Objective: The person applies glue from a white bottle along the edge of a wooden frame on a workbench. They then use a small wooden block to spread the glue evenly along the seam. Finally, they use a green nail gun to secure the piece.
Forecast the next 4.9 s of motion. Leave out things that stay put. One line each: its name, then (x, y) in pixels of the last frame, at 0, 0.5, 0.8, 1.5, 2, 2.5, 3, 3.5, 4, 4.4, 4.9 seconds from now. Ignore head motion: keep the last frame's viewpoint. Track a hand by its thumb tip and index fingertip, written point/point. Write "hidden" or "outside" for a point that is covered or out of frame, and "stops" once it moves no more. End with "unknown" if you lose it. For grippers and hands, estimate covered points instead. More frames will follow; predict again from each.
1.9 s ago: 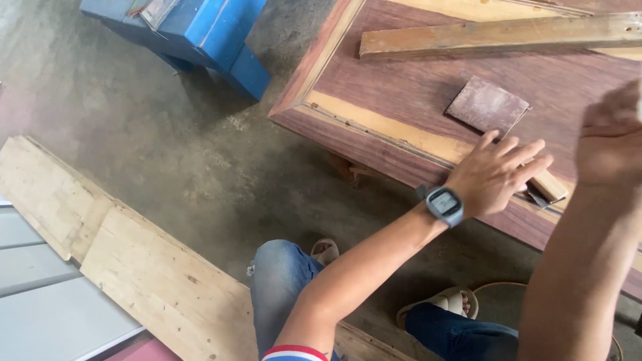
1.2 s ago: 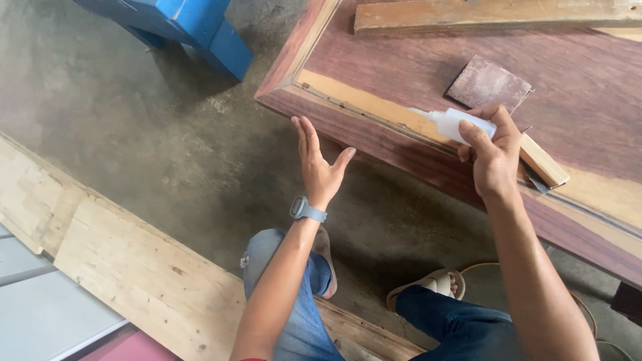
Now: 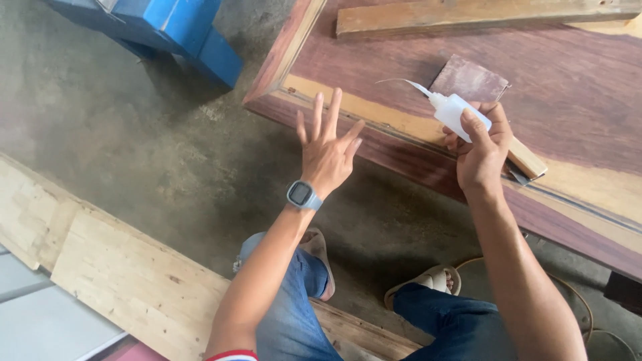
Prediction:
white plastic glue bottle: (459, 115) (462, 116) (482, 113) (634, 138) outside (516, 126) (495, 127) (490, 125) stops
small wooden block with sandpaper: (525, 159) (525, 159) (525, 159) (476, 145) (444, 136) (336, 146) (342, 139) (343, 132) (350, 119) (347, 136) (348, 127)
left hand: (358, 139)/(363, 126) (355, 147)/(359, 132) (365, 113)/(373, 102) (516, 162)/(550, 155) (442, 162)/(445, 125) (338, 156)/(347, 129) (348, 142)/(344, 129) (348, 139)/(347, 120) (353, 130)/(350, 115) (351, 140)/(349, 125) (352, 137)/(350, 121)
right hand: (467, 110)/(469, 108) (474, 111)/(473, 108) (496, 114)/(494, 107) outside/(617, 138) outside/(641, 149) (525, 134)/(527, 115) (510, 130)/(504, 119) (509, 128)/(501, 116) (507, 128)/(500, 116) (509, 131)/(499, 119) (507, 131)/(497, 122)

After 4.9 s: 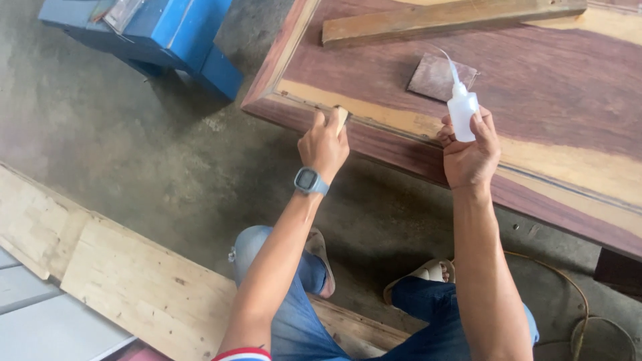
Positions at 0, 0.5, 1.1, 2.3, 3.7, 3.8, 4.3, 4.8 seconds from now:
white plastic glue bottle: (463, 114) (463, 115) (431, 126) (443, 120) (447, 120) (446, 118) (446, 121) (439, 120)
small wooden block with sandpaper: (338, 120) (336, 125) (300, 141) (331, 132) (320, 145) (323, 145) (329, 133) (334, 131)
left hand: (343, 130)/(340, 115) (342, 132)/(337, 121) (313, 141)/(306, 128) (338, 134)/(336, 125) (328, 146)/(326, 136) (329, 147)/(326, 136) (336, 135)/(335, 130) (341, 137)/(341, 129)
right hand: (478, 114)/(471, 108) (478, 116)/(471, 109) (429, 126)/(439, 115) (449, 121)/(451, 114) (457, 119)/(453, 113) (457, 118)/(452, 113) (456, 120)/(453, 115) (441, 117)/(446, 111)

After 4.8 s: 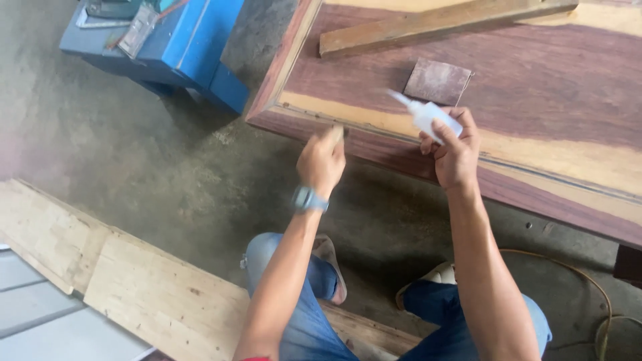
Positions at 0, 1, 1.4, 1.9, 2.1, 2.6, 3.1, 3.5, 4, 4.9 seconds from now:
white plastic glue bottle: (435, 121) (398, 128) (399, 128) (401, 130) (399, 130) (401, 130) (402, 131) (404, 132) stops
small wooden block with sandpaper: (334, 138) (257, 158) stops
left hand: (341, 143)/(341, 136) (256, 159)/(258, 158) stops
right hand: (437, 119)/(442, 113) (385, 129)/(397, 120) (386, 130)/(398, 120) (388, 132)/(401, 122) (387, 132)/(400, 122) (388, 133)/(401, 122) (389, 132)/(402, 123) (391, 133)/(404, 124) (392, 134)/(405, 124) (396, 133)/(409, 124)

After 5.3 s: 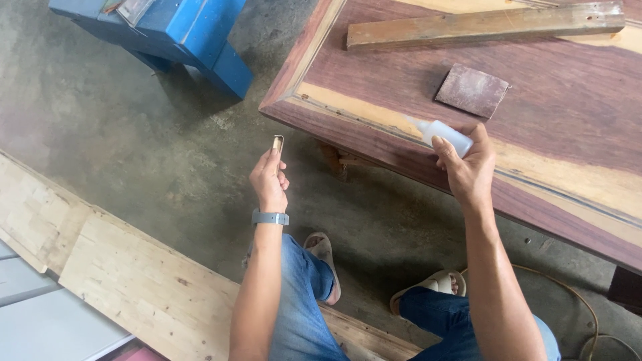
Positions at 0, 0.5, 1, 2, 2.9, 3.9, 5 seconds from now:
white plastic glue bottle: (447, 138) (464, 133) (468, 131) (469, 130) (465, 131) (447, 138) (441, 140)
small wooden block with sandpaper: (277, 147) (308, 151) (351, 132) (368, 110) (369, 114) (250, 152) (258, 148)
left hand: (275, 150)/(277, 148) (311, 155)/(304, 141) (356, 136)/(352, 125) (372, 115)/(370, 113) (372, 122)/(370, 122) (251, 151)/(253, 150) (258, 147)/(254, 145)
right hand: (435, 137)/(449, 131) (462, 130)/(470, 127) (468, 127)/(474, 127) (470, 126)/(475, 126) (467, 128)/(473, 127) (437, 137)/(450, 130) (429, 138)/(442, 132)

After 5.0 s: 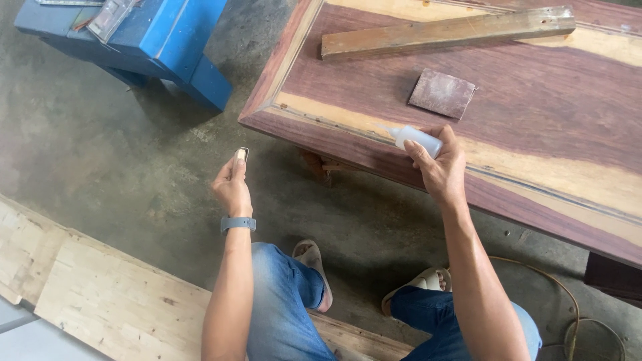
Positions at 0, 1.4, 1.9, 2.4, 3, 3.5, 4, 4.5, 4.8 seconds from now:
white plastic glue bottle: (418, 141) (417, 141) (434, 140) (482, 129) (530, 125) (528, 141) (518, 144) (510, 146) (510, 137)
small wooden block with sandpaper: (241, 159) (246, 159) (260, 159) (262, 128) (338, 159) (246, 125) (252, 103) (264, 100) (265, 95)
left hand: (240, 159)/(237, 157) (247, 159)/(241, 157) (262, 160)/(252, 153) (265, 133)/(258, 128) (344, 163)/(336, 148) (251, 128)/(242, 121) (259, 109)/(251, 102) (267, 106)/(258, 98) (266, 100)/(259, 99)
right hand: (406, 140)/(419, 134) (406, 141)/(419, 134) (430, 142)/(441, 131) (500, 124)/(478, 108) (547, 127)/(527, 110) (547, 135)/(543, 117) unknown

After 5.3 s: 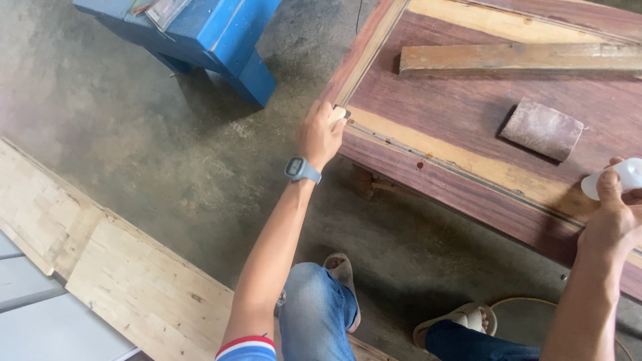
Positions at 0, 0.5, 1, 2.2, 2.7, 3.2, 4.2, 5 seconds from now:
small wooden block with sandpaper: (338, 116) (340, 111) (337, 122) (343, 125) (345, 112) (341, 119) (342, 120) (367, 130)
left hand: (343, 118)/(332, 114) (343, 115)/(334, 111) (339, 126)/(333, 120) (344, 128)/(338, 121) (347, 121)/(342, 109) (342, 127)/(338, 119) (344, 124)/(337, 119) (372, 134)/(364, 134)
right hand: (610, 172)/(615, 161) (607, 171)/(610, 163) (603, 171)/(616, 164) (607, 174)/(639, 172) stops

